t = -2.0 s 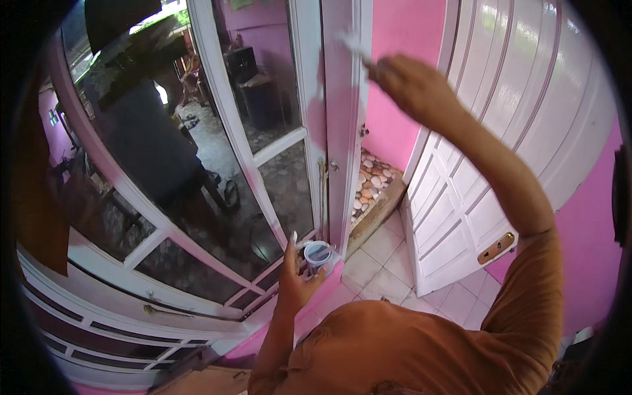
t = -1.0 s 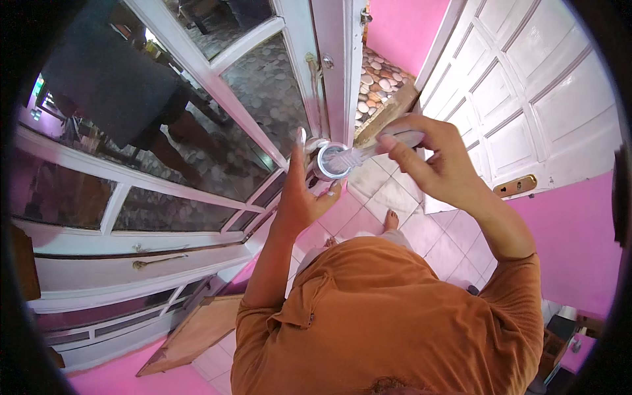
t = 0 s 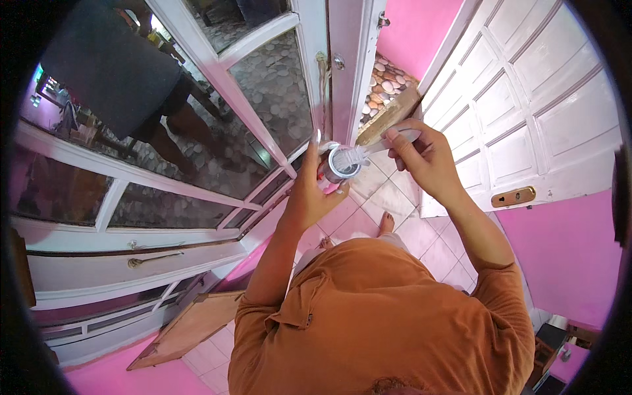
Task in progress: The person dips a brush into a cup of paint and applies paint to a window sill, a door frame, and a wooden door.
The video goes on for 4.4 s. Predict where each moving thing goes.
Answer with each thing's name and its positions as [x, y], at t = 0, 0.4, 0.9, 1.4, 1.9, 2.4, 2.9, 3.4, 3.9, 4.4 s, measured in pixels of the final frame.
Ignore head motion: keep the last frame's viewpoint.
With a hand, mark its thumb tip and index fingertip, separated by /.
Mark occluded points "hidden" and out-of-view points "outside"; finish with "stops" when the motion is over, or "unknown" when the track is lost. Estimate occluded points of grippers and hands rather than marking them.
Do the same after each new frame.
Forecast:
white paintbrush: [375, 147] [384, 135] [396, 92] [386, 72] [370, 84] [368, 83] hidden hidden hidden hidden
small paint cup with stirrer: [341, 166] [341, 154] [349, 109] [339, 111] [322, 152] [321, 172] [324, 179] [320, 179] [318, 176] [316, 172]
left hand: [348, 184]/[316, 132] [350, 170]/[313, 120] [358, 124]/[320, 81] [349, 122]/[314, 89] [330, 164]/[297, 129] [329, 185]/[295, 146] [331, 193]/[298, 152] [329, 191]/[293, 154] [329, 188]/[294, 153] [328, 185]/[293, 150]
right hand: [390, 136]/[385, 138] [411, 119]/[402, 124] [428, 90]/[416, 89] [399, 85]/[401, 73] [382, 103]/[386, 93] [378, 99]/[381, 90] unknown

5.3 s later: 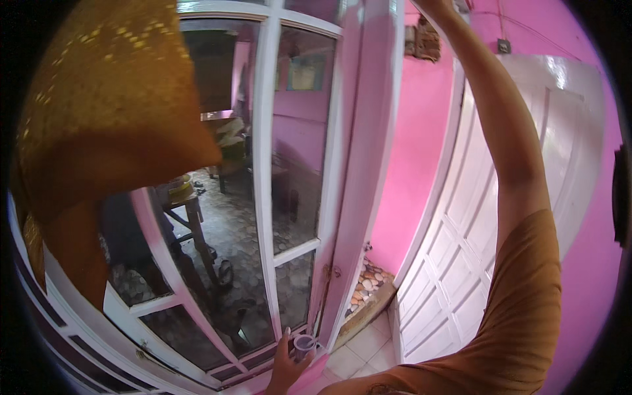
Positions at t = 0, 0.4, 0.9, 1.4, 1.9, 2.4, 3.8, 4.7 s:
white paintbrush: hidden [393, 98] [416, 279] [433, 394] outside outside [480, 372] [509, 344]
small paint cup with stirrer: [303, 347] [305, 355] [313, 377] outside outside outside [462, 373] [488, 340]
left hand: [313, 356]/[289, 331] [310, 366]/[293, 336] [314, 389]/[300, 356] outside/[341, 392] outside outside [456, 387]/[467, 351] [486, 352]/[489, 319]
right hand: outside [402, 93]/[405, 101] [435, 280]/[424, 279] outside/[441, 391] outside outside [486, 370]/[485, 370] [522, 343]/[518, 344]

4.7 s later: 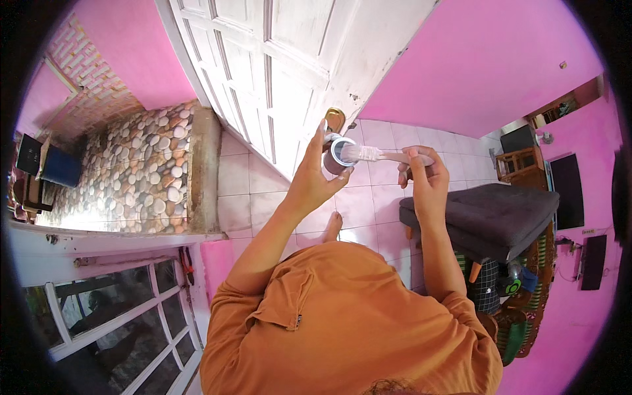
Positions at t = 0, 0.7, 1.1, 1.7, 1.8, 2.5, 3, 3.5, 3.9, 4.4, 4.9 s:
white paintbrush: [387, 156] [395, 124] [414, 102] [392, 115] [413, 103] [394, 71] [355, 89] [346, 100] [413, 39] [367, 135] [367, 138]
small paint cup with stirrer: [341, 155] [343, 123] [348, 112] [319, 138] [312, 148] [300, 176] [295, 182] [292, 183] [290, 184] [291, 190] [295, 193]
left hand: [349, 172]/[320, 120] [352, 139]/[319, 85] [359, 130]/[324, 75] [328, 155]/[295, 105] [320, 164]/[289, 115] [309, 193]/[275, 145] [305, 198]/[270, 151] unknown
right hand: [411, 152]/[405, 151] [431, 128]/[420, 127] [448, 115]/[437, 111] [403, 135]/[407, 124] [419, 119]/[424, 109] [403, 99]/[409, 88] [360, 107]/[359, 96] [352, 122]/[348, 110] [427, 71]/[431, 54] [374, 153]/[374, 143] [372, 153]/[374, 145]

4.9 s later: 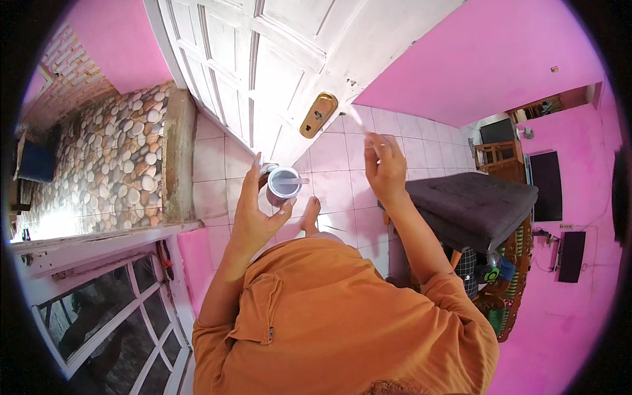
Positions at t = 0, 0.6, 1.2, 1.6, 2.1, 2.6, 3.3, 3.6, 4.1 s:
white paintbrush: [362, 126] [338, 142] [337, 154] [335, 161] [310, 171] [276, 206] [278, 175] [310, 123] [328, 70]
small paint cup with stirrer: [283, 185] [282, 186] [281, 188] [267, 196] [245, 211] [237, 204] [245, 183] [263, 138] [267, 75]
right hand: [366, 143]/[369, 135] [342, 156]/[344, 149] [342, 160]/[343, 156] [348, 163]/[345, 159] [339, 173]/[329, 167] [299, 201]/[296, 191] [293, 165]/[290, 161] [340, 108]/[331, 107] [368, 72]/[356, 70]

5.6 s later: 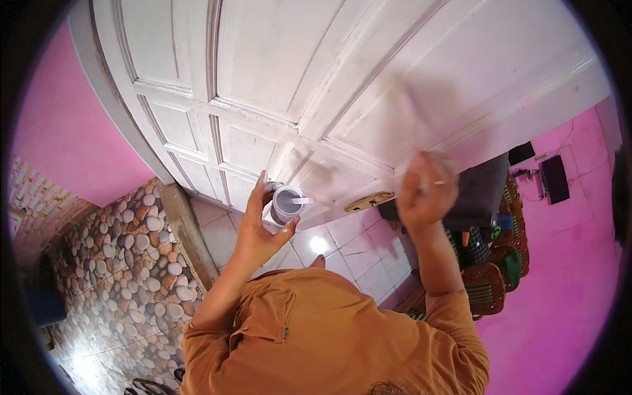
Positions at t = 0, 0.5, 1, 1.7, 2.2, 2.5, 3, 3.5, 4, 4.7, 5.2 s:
white paintbrush: [419, 120] [415, 126] [407, 133] [350, 154] [324, 96] [312, 138] [296, 190] [293, 186] [318, 154] [334, 114] [327, 104]
small paint cup with stirrer: hidden [291, 211] [296, 212] [284, 209] [274, 208] [272, 197] [268, 193] [275, 188] [271, 164] [271, 147] [238, 177]
right hand: [409, 162]/[415, 152] [399, 158]/[409, 151] [383, 163]/[387, 149] [348, 183]/[350, 172] [333, 130]/[324, 109] [323, 162]/[314, 145] [302, 192]/[301, 184] [294, 185]/[297, 178] [345, 141]/[338, 143] [337, 130]/[339, 118] [332, 140]/[323, 122]

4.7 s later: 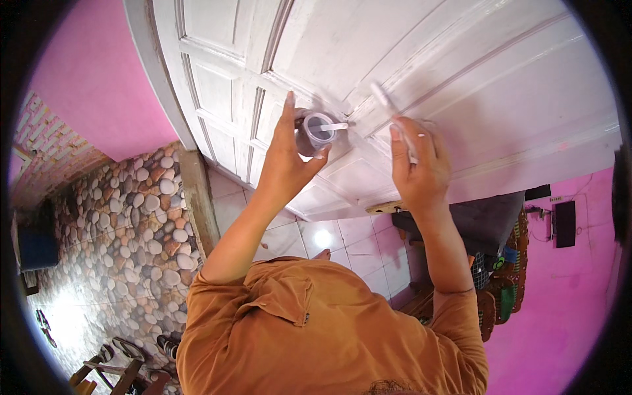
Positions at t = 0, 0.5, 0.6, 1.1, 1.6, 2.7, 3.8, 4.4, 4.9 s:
white paintbrush: [393, 115] [388, 103] [399, 95] [449, 61] [357, 127] [322, 102] [404, 114] [535, 21] [394, 94]
small paint cup with stirrer: [316, 132] [275, 156] [274, 158] [285, 167] [280, 170] [275, 175] [286, 176] [292, 177] [293, 176]
left hand: [325, 149]/[290, 93] [283, 170]/[244, 122] [283, 173]/[242, 125] [292, 183]/[256, 130] [286, 186]/[250, 135] [283, 190]/[243, 142] [295, 192]/[262, 139] [299, 191]/[270, 138] [298, 192]/[271, 137]
right hand: [392, 130]/[399, 119] [385, 139]/[381, 119] [394, 144]/[385, 123] [448, 87]/[448, 69] [362, 156]/[359, 141] [313, 105]/[317, 98] [395, 144]/[399, 127] [540, 33]/[538, 15] [388, 141]/[383, 120]

